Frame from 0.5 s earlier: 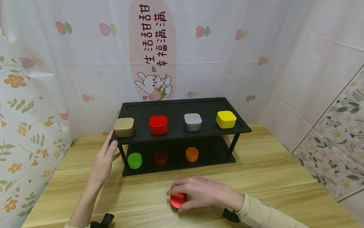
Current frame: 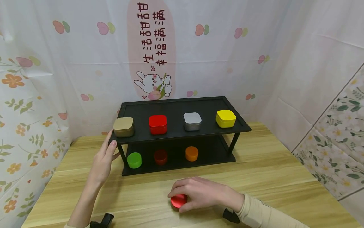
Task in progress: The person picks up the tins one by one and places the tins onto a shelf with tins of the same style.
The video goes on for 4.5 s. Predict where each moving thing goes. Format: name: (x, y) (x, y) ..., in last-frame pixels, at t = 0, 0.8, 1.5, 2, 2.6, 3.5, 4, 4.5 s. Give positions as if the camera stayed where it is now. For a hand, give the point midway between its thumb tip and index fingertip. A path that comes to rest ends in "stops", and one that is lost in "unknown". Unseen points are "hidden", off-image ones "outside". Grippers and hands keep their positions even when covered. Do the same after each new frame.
round red tin: (179, 200) (192, 190) (207, 175) (214, 164) (218, 155) (219, 151) stops
right hand: (175, 206) (188, 194) (204, 178) (211, 166) (215, 156) (216, 151) stops

